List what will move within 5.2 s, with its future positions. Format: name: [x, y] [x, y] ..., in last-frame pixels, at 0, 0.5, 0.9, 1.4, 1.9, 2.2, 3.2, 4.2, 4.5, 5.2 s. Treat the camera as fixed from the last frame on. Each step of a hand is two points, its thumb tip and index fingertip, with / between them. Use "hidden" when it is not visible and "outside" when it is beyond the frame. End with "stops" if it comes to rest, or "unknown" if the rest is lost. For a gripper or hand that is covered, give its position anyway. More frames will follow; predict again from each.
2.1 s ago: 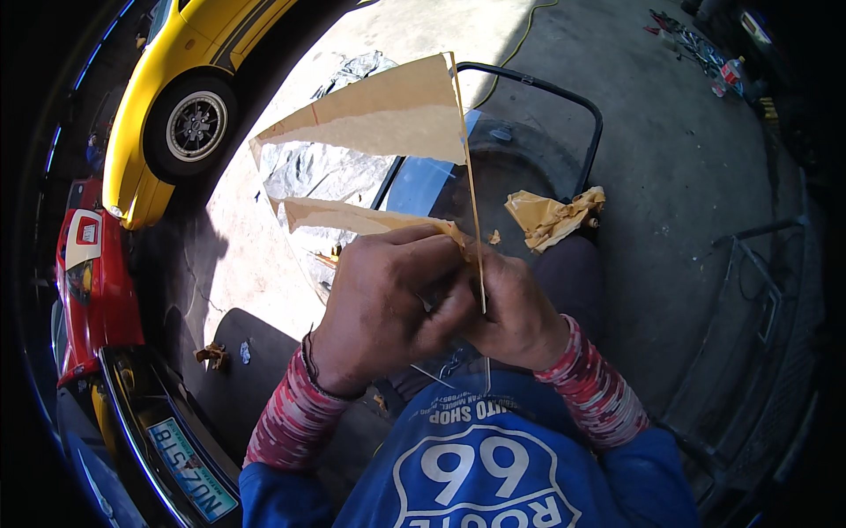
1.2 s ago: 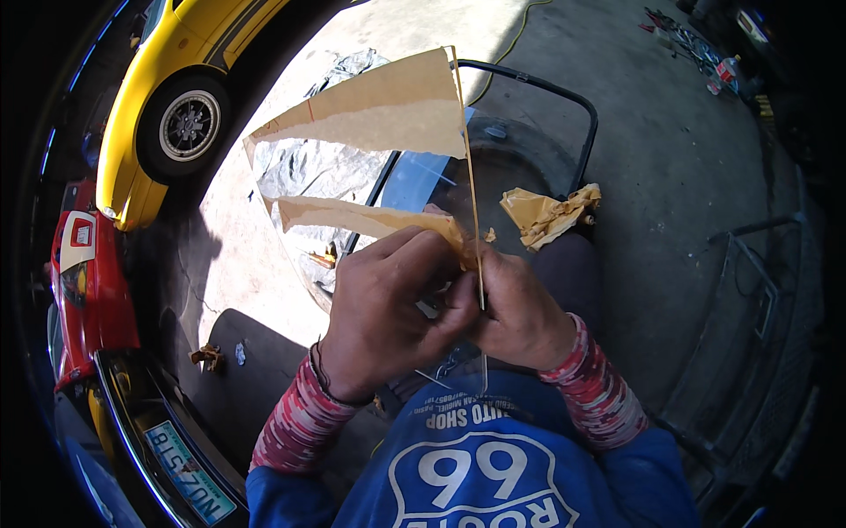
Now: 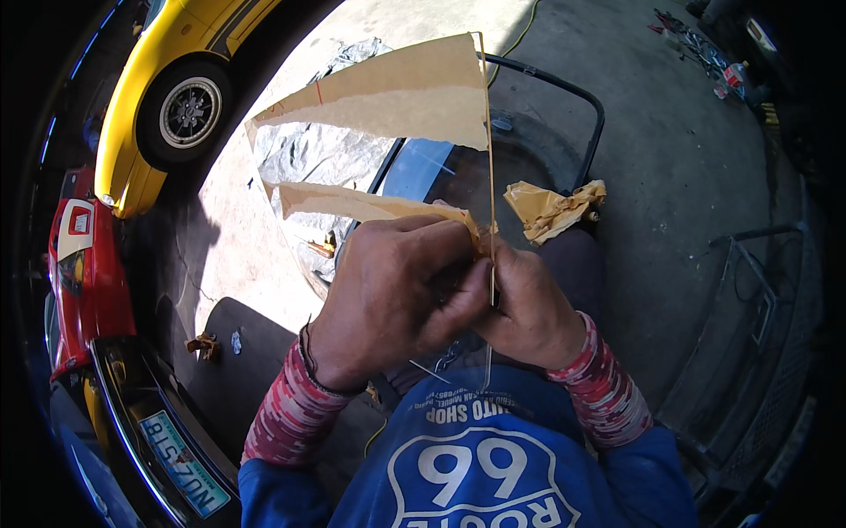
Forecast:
clear acrylic window pane with brown backing paper: [391, 182] [391, 181] [395, 179] [391, 184] [393, 181] [393, 182] [391, 187] [394, 192] [381, 191] [484, 209]
long strip of brown backing paper: [377, 206] [375, 203] [385, 202] [382, 208] [388, 205] [384, 204] [378, 202] [372, 198] [361, 198] [477, 223]
left hand: [477, 272]/[471, 256] [478, 264]/[467, 260] [472, 268]/[468, 246] [464, 264]/[457, 256] [473, 271]/[466, 259] [465, 258]/[458, 253] [447, 250]/[437, 254] [454, 239]/[436, 245] [436, 243]/[419, 251] [565, 296]/[536, 295]
right hand: [453, 296]/[441, 216] [452, 296]/[441, 216] [454, 283]/[449, 191] [453, 298]/[452, 192] [455, 292]/[452, 189] [455, 294]/[452, 192] [457, 283]/[455, 191] [463, 284]/[453, 219] [455, 262]/[442, 222] [615, 277]/[586, 245]

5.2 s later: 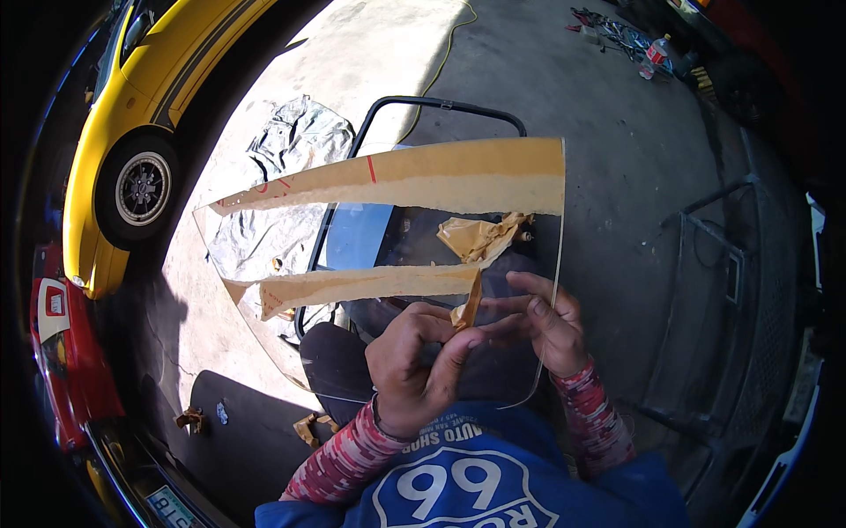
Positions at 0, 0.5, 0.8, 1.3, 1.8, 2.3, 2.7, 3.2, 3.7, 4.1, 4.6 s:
clear acrylic window pane with brown backing paper: [400, 261] [395, 260] [397, 275] [389, 283] [385, 289] [379, 288] [374, 285] [361, 289] [356, 288] [372, 278] [370, 277]
long strip of brown backing paper: [383, 282] [377, 276] [387, 286] [389, 299] [386, 306] [361, 315] [321, 348] [249, 391] [215, 407] [102, 468] hidden
left hand: [479, 330]/[451, 336] [454, 341]/[420, 350] [477, 368]/[440, 365] [479, 403]/[437, 394] [436, 438]/[384, 425] [373, 479]/[305, 453] [312, 510]/[251, 468] [207, 512]/[177, 475] [151, 519]/[149, 491] unknown
right hand: [539, 298]/[507, 272] [529, 288]/[502, 267] [524, 310]/[504, 288] [399, 207]/[393, 175] [410, 200]/[407, 188] [417, 196]/[417, 183] [424, 194]/[424, 186] [430, 193]/[429, 190] [428, 187]/[424, 183] [432, 179]/[430, 179] [439, 176]/[438, 170]

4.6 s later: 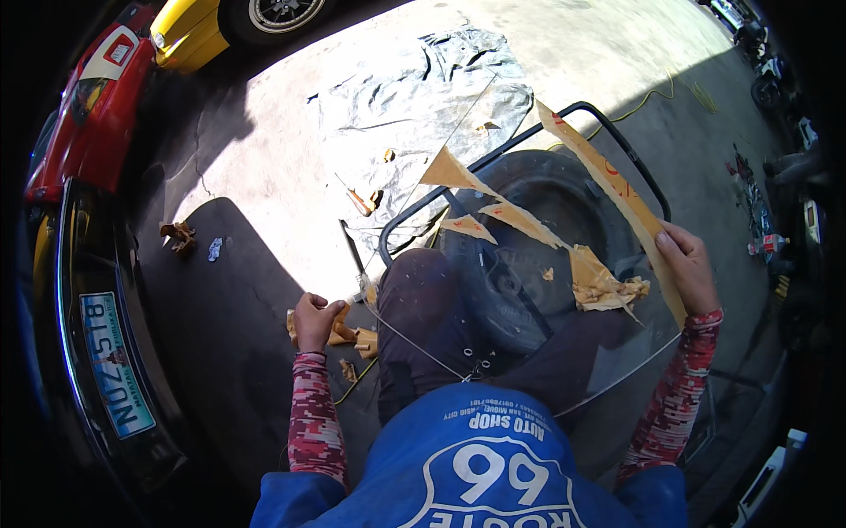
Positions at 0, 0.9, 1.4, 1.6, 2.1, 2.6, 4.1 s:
clear acrylic window pane with brown backing paper: [529, 251] [534, 250] [533, 254] [537, 255] [547, 253] stops
small triangular scrap of brown paper: [468, 227] [466, 239] [454, 260] [454, 264] [452, 268] stops
left hand: [332, 303]/[322, 303] [425, 240]/[420, 236] [423, 259]/[418, 251] [419, 262]/[414, 255] [415, 263]/[410, 255] [420, 267]/[414, 262] [414, 275]/[407, 265]
right hand: [658, 233]/[648, 222] [682, 255]/[672, 237] [703, 302]/[691, 288] [706, 308]/[695, 292] [711, 319]/[700, 302] [715, 322]/[705, 308] [720, 330]/[714, 310]

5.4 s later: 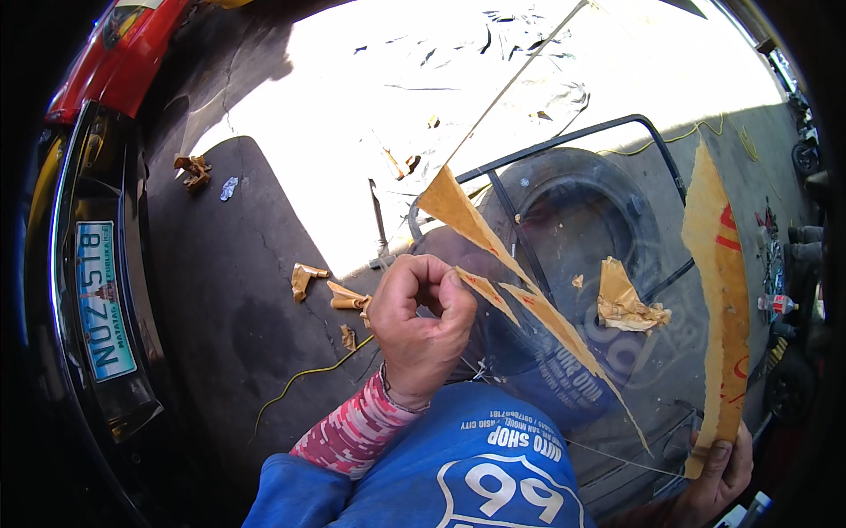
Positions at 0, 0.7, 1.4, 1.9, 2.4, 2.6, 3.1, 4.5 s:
clear acrylic window pane with brown backing paper: [582, 277] [600, 286] [599, 276] [607, 274] [615, 273] [615, 274] [608, 272] [616, 275]
small triangular scrap of brown paper: [488, 292] [497, 296] [499, 284] [502, 284] [509, 280] [505, 281] [503, 287] [503, 297]
left hand: [453, 276]/[446, 279] [459, 290]/[460, 276] [459, 275]/[469, 266] [463, 279]/[469, 263] [468, 278]/[473, 258] [464, 276]/[464, 262] [465, 275]/[459, 276] [483, 314]/[471, 313]
right hand: [723, 439]/[727, 412] [723, 437]/[725, 413] [726, 424]/[728, 402] [736, 416]/[732, 395] [734, 408]/[732, 390] [734, 410]/[732, 391] [732, 419]/[730, 399] [736, 418]/[735, 398]

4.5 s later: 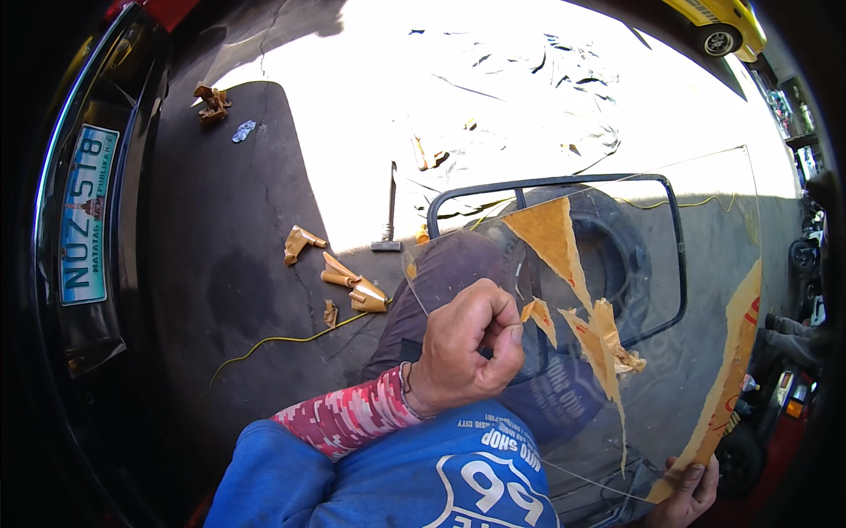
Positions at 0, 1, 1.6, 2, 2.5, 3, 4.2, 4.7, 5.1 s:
clear acrylic window pane with brown backing paper: [619, 317] [615, 309] [615, 308] [615, 308] [618, 308] [618, 310] [612, 302] [599, 301] [595, 299]
small triangular scrap of brown paper: [538, 315] [468, 324] hidden hidden hidden hidden hidden hidden hidden
left hand: [515, 327]/[506, 324] [519, 324]/[494, 332] [533, 304]/[537, 293] [532, 309]/[542, 298] [531, 311]/[542, 294] [534, 311]/[541, 292] [547, 317]/[544, 307] [543, 310]/[537, 306] [541, 310]/[533, 306]
right hand: [698, 462]/[697, 446] [704, 451]/[704, 435] [697, 458]/[696, 443] [697, 457]/[695, 442] [697, 457]/[694, 444] [699, 457]/[697, 442] [703, 446]/[703, 430] [697, 449]/[697, 432] [697, 451]/[695, 433]

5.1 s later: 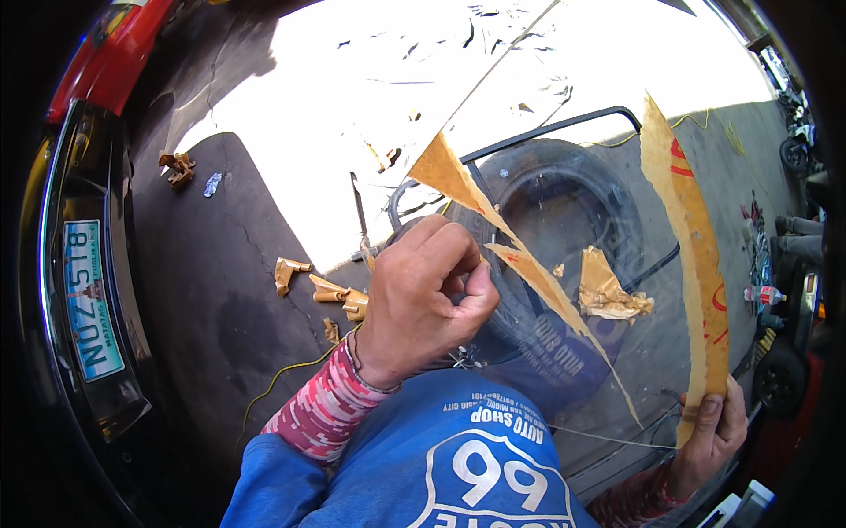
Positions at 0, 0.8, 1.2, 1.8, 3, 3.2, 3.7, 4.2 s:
clear acrylic window pane with brown backing paper: [560, 248] [559, 250] [565, 250] [580, 242] [571, 248] [569, 246] [541, 233] [494, 250]
left hand: [480, 273]/[467, 271] [475, 271]/[461, 270] [481, 271]/[469, 267] [491, 259]/[488, 253] [478, 259]/[469, 263] [472, 258]/[464, 255] [412, 177]/[411, 184] [412, 251]/[399, 218]
right hand: [719, 391]/[714, 369] [719, 388]/[717, 365] [721, 382]/[718, 360] [723, 360]/[720, 340] [719, 371]/[715, 350] [720, 360]/[715, 341] [693, 266]/[687, 263] [587, 218]/[597, 198]

